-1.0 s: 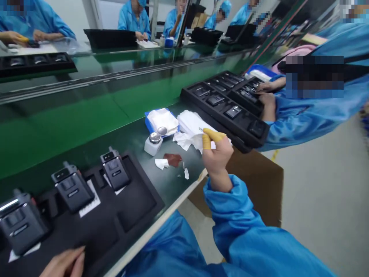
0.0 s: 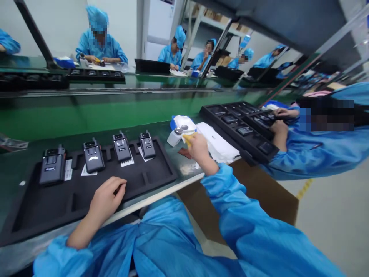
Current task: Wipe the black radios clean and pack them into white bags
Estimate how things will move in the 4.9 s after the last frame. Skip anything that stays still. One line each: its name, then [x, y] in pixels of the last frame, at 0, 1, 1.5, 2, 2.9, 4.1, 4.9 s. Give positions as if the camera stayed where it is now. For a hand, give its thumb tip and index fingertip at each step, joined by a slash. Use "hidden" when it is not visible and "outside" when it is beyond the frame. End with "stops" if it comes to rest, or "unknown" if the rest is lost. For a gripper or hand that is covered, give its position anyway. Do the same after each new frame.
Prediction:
small white wipe: [184, 139] [143, 135] [149, 133] [148, 134] [144, 133] [145, 133] [169, 136]
left hand: [123, 183]/[126, 185] [156, 174]/[153, 160] [153, 173]/[154, 160] [152, 173]/[155, 159] [152, 171]/[154, 159] [151, 171]/[154, 159] [157, 174]/[154, 163]
right hand: [187, 141]/[183, 140] [150, 136]/[147, 139] [154, 135]/[152, 139] [155, 135]/[153, 141] [150, 134]/[148, 137] [151, 134]/[150, 138] [174, 138]/[170, 140]

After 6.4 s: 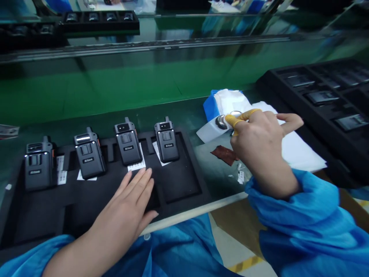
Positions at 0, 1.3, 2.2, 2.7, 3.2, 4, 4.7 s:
small white wipe: [227, 119] [148, 126] [119, 126] [123, 122] [134, 120] [139, 120] [144, 127]
left hand: [156, 207]/[155, 181] [148, 192]/[139, 170] [138, 183]/[138, 166] [136, 182]/[137, 165] stops
right hand: [233, 126]/[229, 132] [160, 131]/[155, 135] [129, 130]/[133, 138] [130, 126]/[133, 134] [141, 123]/[143, 131] [146, 122]/[147, 129] [152, 131]/[151, 137]

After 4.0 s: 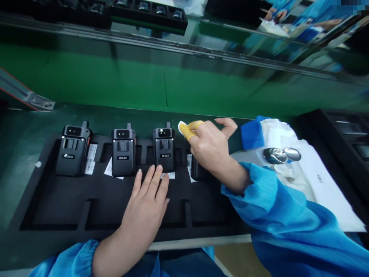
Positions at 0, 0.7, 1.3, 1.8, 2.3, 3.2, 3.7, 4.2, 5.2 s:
small white wipe: [181, 126] [185, 136] [164, 153] [174, 153] [151, 126] [117, 129] [116, 129] [130, 126] [124, 123]
left hand: [163, 192]/[168, 175] [163, 193]/[168, 174] [164, 193]/[164, 179] [163, 193]/[164, 179] [132, 196]/[134, 179] stops
right hand: [190, 131]/[184, 138] [195, 144]/[188, 148] [173, 163]/[173, 169] [185, 163]/[181, 169] [163, 131]/[154, 133] [125, 134]/[130, 140] [123, 134]/[128, 142] [140, 130]/[138, 135] [130, 129]/[132, 134]

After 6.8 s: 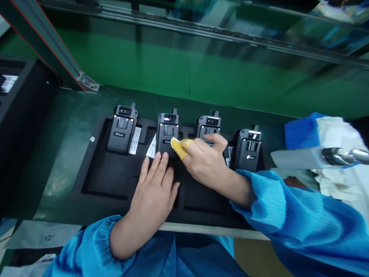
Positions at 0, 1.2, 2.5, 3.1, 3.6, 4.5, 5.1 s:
small white wipe: [174, 142] [147, 109] [120, 114] [118, 109] [117, 131] [140, 120] [123, 107]
left hand: [175, 180]/[172, 168] [134, 171]/[136, 160] [127, 166]/[129, 157] stops
right hand: [186, 150]/[182, 156] [163, 112]/[155, 119] [127, 115]/[131, 123] [126, 109]/[129, 119] [123, 131]/[125, 136] [149, 123]/[149, 130] [131, 108]/[134, 118]

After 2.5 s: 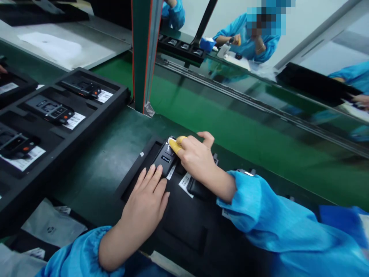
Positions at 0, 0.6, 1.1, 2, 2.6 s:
small white wipe: [171, 141] [170, 136] [166, 155] [188, 153] [175, 136]
right hand: [179, 145]/[175, 150] [179, 139]/[173, 146] [174, 158]/[169, 160] [199, 160]/[191, 163] [184, 140]/[177, 147]

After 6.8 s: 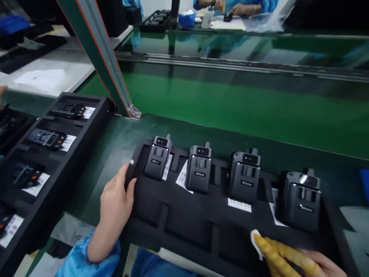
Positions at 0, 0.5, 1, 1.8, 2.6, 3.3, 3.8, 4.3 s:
black handheld radio: [302, 202] [302, 202] [302, 202] [302, 202] [311, 194] [298, 190] [315, 203] [315, 203]
black handheld radio: [244, 177] [244, 177] [244, 177] [244, 177] [244, 177] [244, 177] [244, 177] [253, 177]
black handheld radio: [157, 158] [157, 158] [157, 158] hidden [164, 152] [153, 151] [156, 155] [157, 157]
small white wipe: hidden hidden outside [363, 268] stops
left hand: [131, 178]/[128, 163] [131, 177]/[126, 167] [133, 179]/[119, 165] unknown

